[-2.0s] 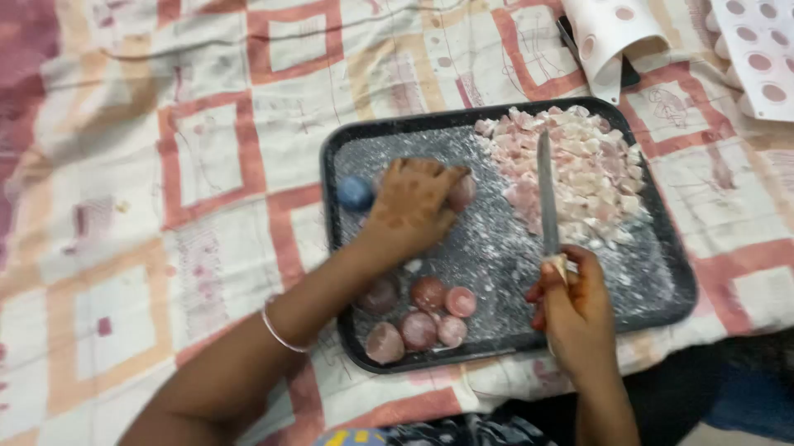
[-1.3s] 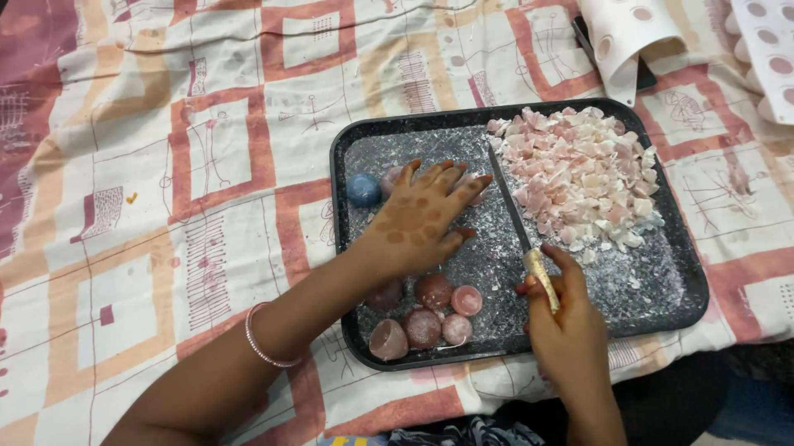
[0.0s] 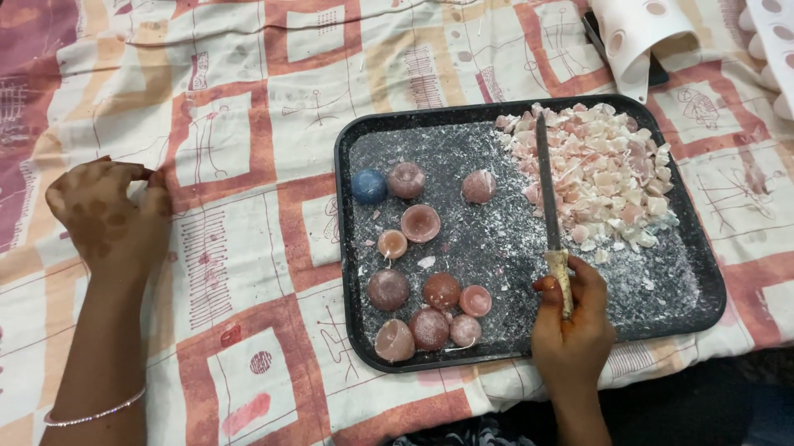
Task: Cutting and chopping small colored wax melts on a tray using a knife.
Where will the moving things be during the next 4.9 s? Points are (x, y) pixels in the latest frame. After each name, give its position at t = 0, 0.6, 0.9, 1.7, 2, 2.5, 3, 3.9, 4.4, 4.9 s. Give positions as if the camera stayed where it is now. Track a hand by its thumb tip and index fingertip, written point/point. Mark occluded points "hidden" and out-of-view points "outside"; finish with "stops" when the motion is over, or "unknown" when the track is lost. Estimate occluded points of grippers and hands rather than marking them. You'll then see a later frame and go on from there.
knife with cream handle: (551, 223) (737, 261) (705, 254) (703, 247) (698, 236) (691, 234) (646, 227) (511, 231) (506, 224) (505, 225)
left hand: (154, 195)/(146, 191) (156, 197)/(151, 194) (156, 203)/(159, 208) (186, 201)/(180, 195) (184, 207)/(181, 199) (183, 201)/(178, 200) (304, 200)/(299, 191) (483, 203)/(471, 191) (485, 153)/(478, 124) (553, 110)/(501, 120)
right hand: (550, 281)/(570, 260) (749, 291)/(717, 275) (724, 285)/(698, 270) (651, 272)/(683, 271) (646, 272)/(677, 275) (640, 271)/(669, 269) (624, 268)/(641, 256) (515, 273)/(528, 245) (512, 274)/(529, 248) (509, 275)/(530, 264)

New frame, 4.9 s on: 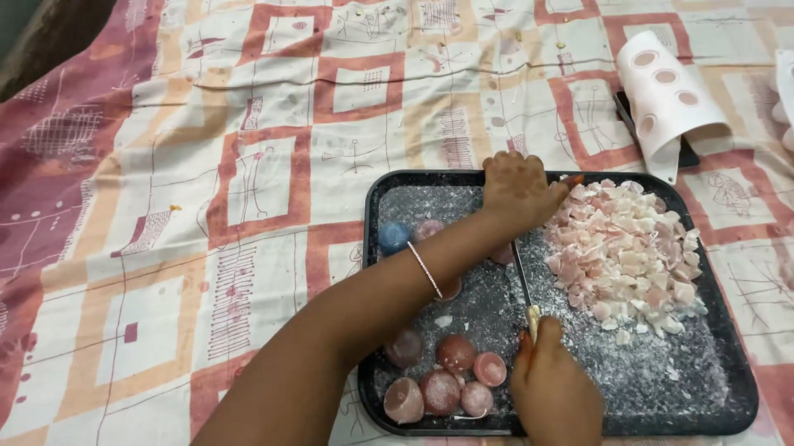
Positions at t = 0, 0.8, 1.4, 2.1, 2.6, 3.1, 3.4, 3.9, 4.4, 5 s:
knife with cream handle: (524, 285) (513, 282) (513, 286) (511, 285) (508, 292) (517, 288) (515, 284) (504, 287) stops
dusty pink dome wax melt: (501, 251) (501, 251) (501, 251) (501, 251) (501, 251) (501, 251) (488, 263) (482, 255) stops
left hand: (580, 177)/(527, 178) (337, 127)/(334, 126) (310, 73)/(306, 69) (354, 139)/(325, 135) (514, 235)/(495, 190) (503, 249)/(481, 187) (478, 276)/(476, 261) (474, 260)/(480, 223) (558, 180)/(493, 178) (563, 184)/(501, 183)
right hand: (523, 338)/(545, 329) (512, 330)/(532, 319) (511, 331)/(530, 318) (507, 336)/(528, 320) (506, 338)/(526, 323) (511, 337)/(530, 324) (510, 335)/(530, 320) (503, 332)/(520, 333) (504, 335)/(522, 339) (504, 335)/(525, 340)

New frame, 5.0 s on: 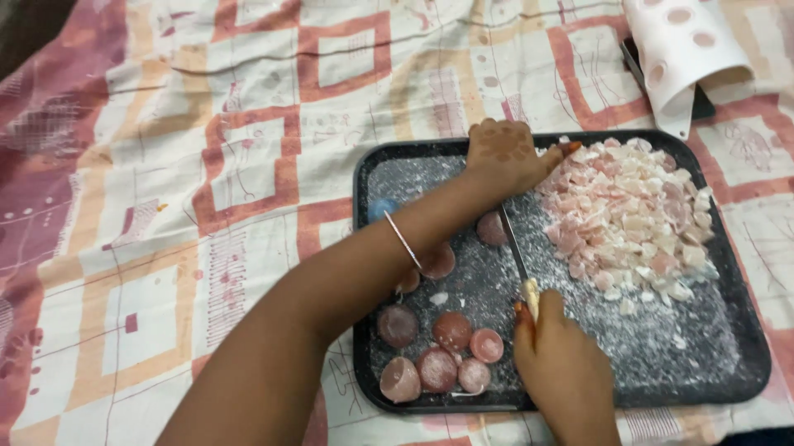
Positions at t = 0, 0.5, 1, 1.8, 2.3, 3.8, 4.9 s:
knife with cream handle: (520, 263) (522, 261) (520, 253) (509, 254) (508, 260) (522, 246) (541, 220)
dusty pink dome wax melt: (493, 228) (493, 228) (493, 228) (493, 228) (493, 228) (493, 228) (486, 211)
left hand: (581, 147)/(513, 153) (584, 162)/(519, 149) (584, 170)/(519, 150) (573, 185)/(514, 157) (572, 200)/(511, 152) (387, 44)/(337, 22) (478, 231)/(490, 195)
right hand: (522, 310)/(545, 315) (518, 288)/(538, 307) (521, 279)/(539, 305) (514, 289)/(534, 313) (508, 293)/(530, 319) (517, 267)/(539, 292) (561, 242)/(540, 243)

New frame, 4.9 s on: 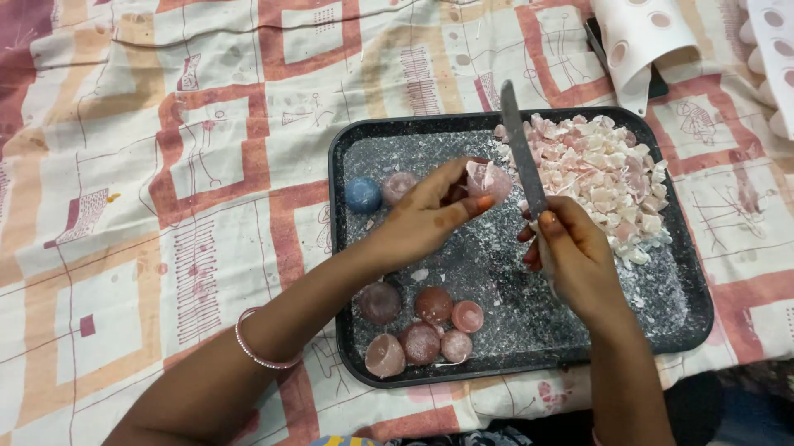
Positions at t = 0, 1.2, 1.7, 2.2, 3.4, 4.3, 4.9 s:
knife with cream handle: (533, 192) (509, 197) (495, 198) (481, 195) (477, 204) (548, 195) (527, 218)
dusty pink dome wax melt: (488, 182) (486, 218) (484, 228) (480, 227) (481, 224) (460, 229) (460, 229)
small pink wax chunk: hidden hidden hidden hidden hidden (502, 184) (488, 175)
left hand: (480, 202)/(487, 168) (512, 228)/(517, 209) (493, 165)/(527, 181) (468, 136)/(481, 191) (462, 132)/(475, 188) (500, 169)/(495, 172) (473, 179)/(470, 174)
right hand: (552, 212)/(532, 213) (479, 244)/(516, 233) (463, 247)/(498, 230) (458, 241)/(494, 228) (469, 228)/(489, 224) (567, 198)/(543, 228) (533, 249)/(540, 223)

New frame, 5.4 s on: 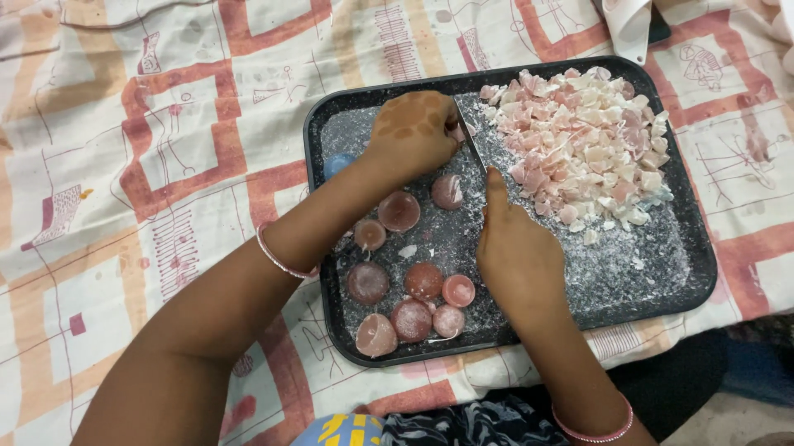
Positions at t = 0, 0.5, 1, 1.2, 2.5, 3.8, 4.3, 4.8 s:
knife with cream handle: (481, 167) (479, 158) (471, 156) (470, 158) (476, 178) (482, 215) (480, 211) (477, 211)
left hand: (456, 132)/(449, 128) (525, 50)/(482, 105) (525, 66)/(477, 93) (526, 69)/(479, 97) (445, 222)/(434, 193) (439, 196)/(441, 186) (539, 87)/(475, 78) (539, 96)/(464, 73)
right hand: (495, 221)/(501, 169) (489, 217)/(497, 164) (490, 223)/(489, 159) (487, 216)/(489, 159) (495, 215)/(497, 174) (482, 252)/(499, 241) stops

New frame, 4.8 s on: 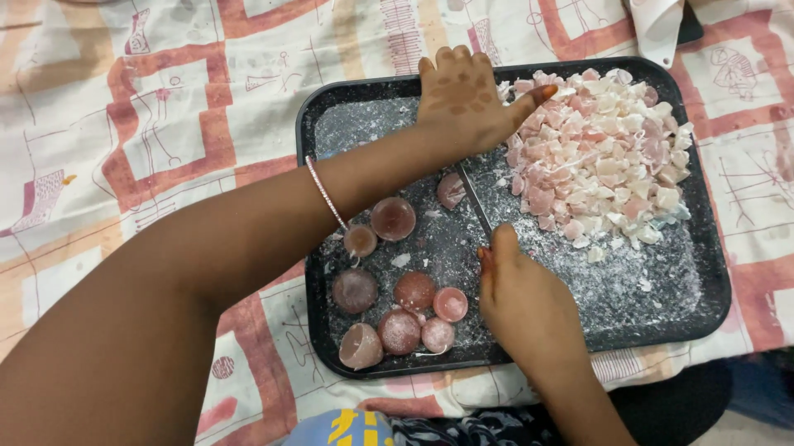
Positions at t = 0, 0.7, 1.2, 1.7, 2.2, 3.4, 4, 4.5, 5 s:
knife with cream handle: (480, 213) (475, 206) (473, 192) (492, 192) (510, 202) (508, 217) (520, 233) (489, 233) (484, 218)
dusty pink dome wax melt: (453, 190) (453, 190) (453, 190) (453, 190) (479, 172) (450, 193) (453, 204) stops
left hand: (555, 94)/(475, 64) (557, 103)/(479, 62) (559, 95)/(489, 51) (528, 71)/(489, 24) (498, 183)/(470, 154) (430, 215)/(435, 180) (448, 233)/(443, 193) (460, 220)/(451, 188) (569, 85)/(497, 62)
right hand: (484, 253)/(502, 249) (481, 247)/(497, 247) (483, 239)/(492, 232) (494, 217)/(510, 212) (501, 215)/(490, 222) (508, 251)/(510, 222) (522, 270)/(530, 241) (487, 274)/(508, 237) (481, 272)/(501, 248)

